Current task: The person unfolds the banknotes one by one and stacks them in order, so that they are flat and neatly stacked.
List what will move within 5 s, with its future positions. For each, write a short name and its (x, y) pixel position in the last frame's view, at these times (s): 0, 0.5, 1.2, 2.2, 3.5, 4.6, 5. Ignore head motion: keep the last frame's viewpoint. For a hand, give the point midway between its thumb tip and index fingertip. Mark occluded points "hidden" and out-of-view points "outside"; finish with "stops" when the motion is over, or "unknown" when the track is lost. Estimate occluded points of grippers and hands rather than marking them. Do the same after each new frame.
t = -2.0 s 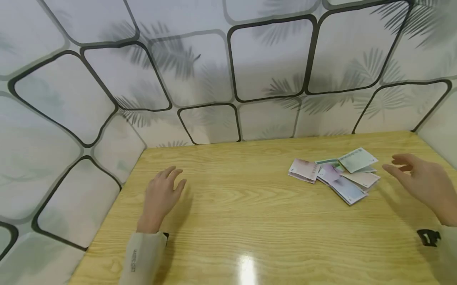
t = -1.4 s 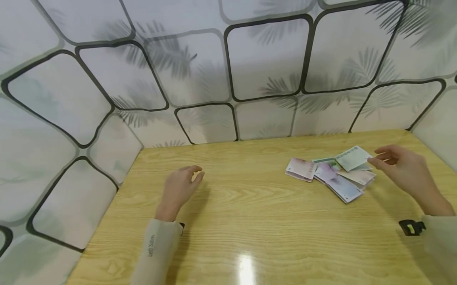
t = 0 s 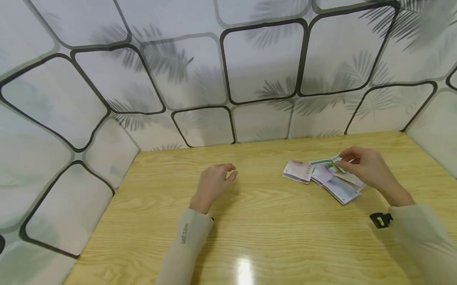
pink 100 banknote: (298, 171) (298, 171) (298, 171) (298, 171) (297, 167) (297, 158) (295, 162)
left hand: (236, 172) (246, 170) (265, 167) (285, 165) (286, 154) (271, 149) (267, 154)
right hand: (336, 160) (329, 163) (324, 169) (318, 176) (313, 172) (321, 162) (320, 162)

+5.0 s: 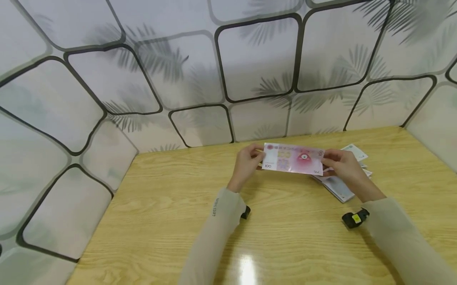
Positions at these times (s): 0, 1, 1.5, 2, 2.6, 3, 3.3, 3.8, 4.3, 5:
pink 100 banknote: (293, 159) (284, 164) (275, 163) (269, 170) (263, 175) (261, 179) (260, 182) (258, 188) (259, 189) (264, 190)
left hand: (265, 152) (255, 160) (247, 163) (242, 168) (236, 172) (236, 174) (236, 176) (235, 182) (235, 183) (243, 177)
right hand: (318, 159) (310, 161) (303, 161) (298, 167) (292, 172) (291, 177) (289, 180) (286, 184) (287, 186) (310, 172)

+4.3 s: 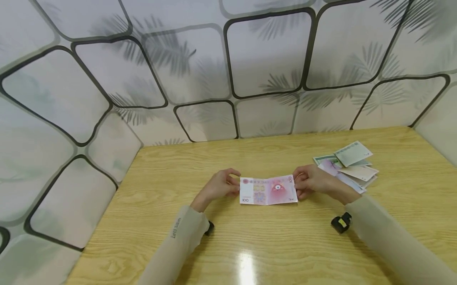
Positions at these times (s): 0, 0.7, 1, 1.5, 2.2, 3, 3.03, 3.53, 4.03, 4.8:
left hand: (240, 181) (248, 175) (258, 172) (271, 167) (288, 166) (307, 163) (308, 163) (319, 159) (329, 159) (333, 161)
right hand: (293, 185) (317, 172) (329, 168) (351, 169) (370, 164) (377, 158) (377, 157) (381, 154) (376, 159) unknown

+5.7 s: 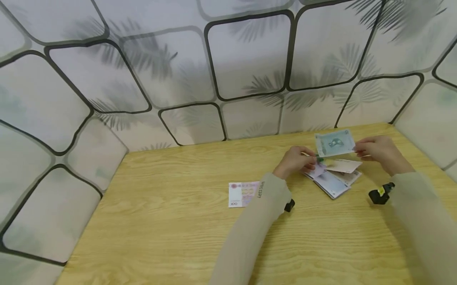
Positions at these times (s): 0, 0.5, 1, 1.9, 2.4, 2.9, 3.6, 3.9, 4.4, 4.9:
green 50 banknote: (333, 144) (329, 145) (329, 146) (320, 148) (310, 152) (303, 154) (294, 156) (290, 158) (283, 159) (276, 161)
left hand: (315, 158) (310, 148) (307, 149) (290, 145) (281, 147) (274, 150) (264, 153) (261, 155) (254, 157) (249, 160)
right hand: (352, 146) (352, 144) (349, 144) (346, 148) (337, 154) (331, 156) (321, 157) (317, 160) (310, 160) (303, 163)

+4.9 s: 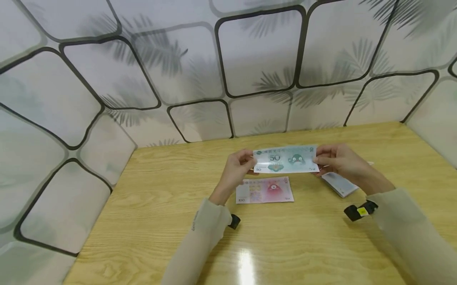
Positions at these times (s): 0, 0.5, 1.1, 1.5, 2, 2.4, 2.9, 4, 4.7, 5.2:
green 50 banknote: (285, 159) (279, 163) (274, 168) (269, 174) (265, 177) (264, 180) (265, 182) (264, 187) (267, 191) (267, 191)
left hand: (257, 158) (250, 162) (245, 168) (242, 172) (239, 176) (238, 179) (239, 179) (239, 184) (249, 180) (263, 175)
right hand: (312, 161) (305, 164) (299, 168) (296, 171) (292, 177) (290, 180) (291, 182) (286, 175) (319, 159) (339, 158)

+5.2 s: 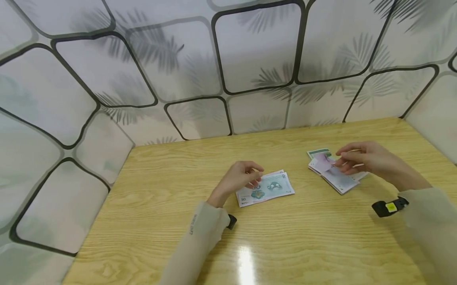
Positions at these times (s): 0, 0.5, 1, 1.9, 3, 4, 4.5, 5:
tan banknote: (359, 173) (359, 173) (359, 173) (359, 173) (358, 163) (353, 161) (355, 166) (349, 161)
left hand: (262, 172) (275, 173) (294, 175) (319, 170) (344, 164) (349, 166) (344, 161) (330, 148)
right hand: (338, 155) (355, 157) (373, 158) (374, 163) (360, 161) (350, 161) (359, 163) (359, 160)

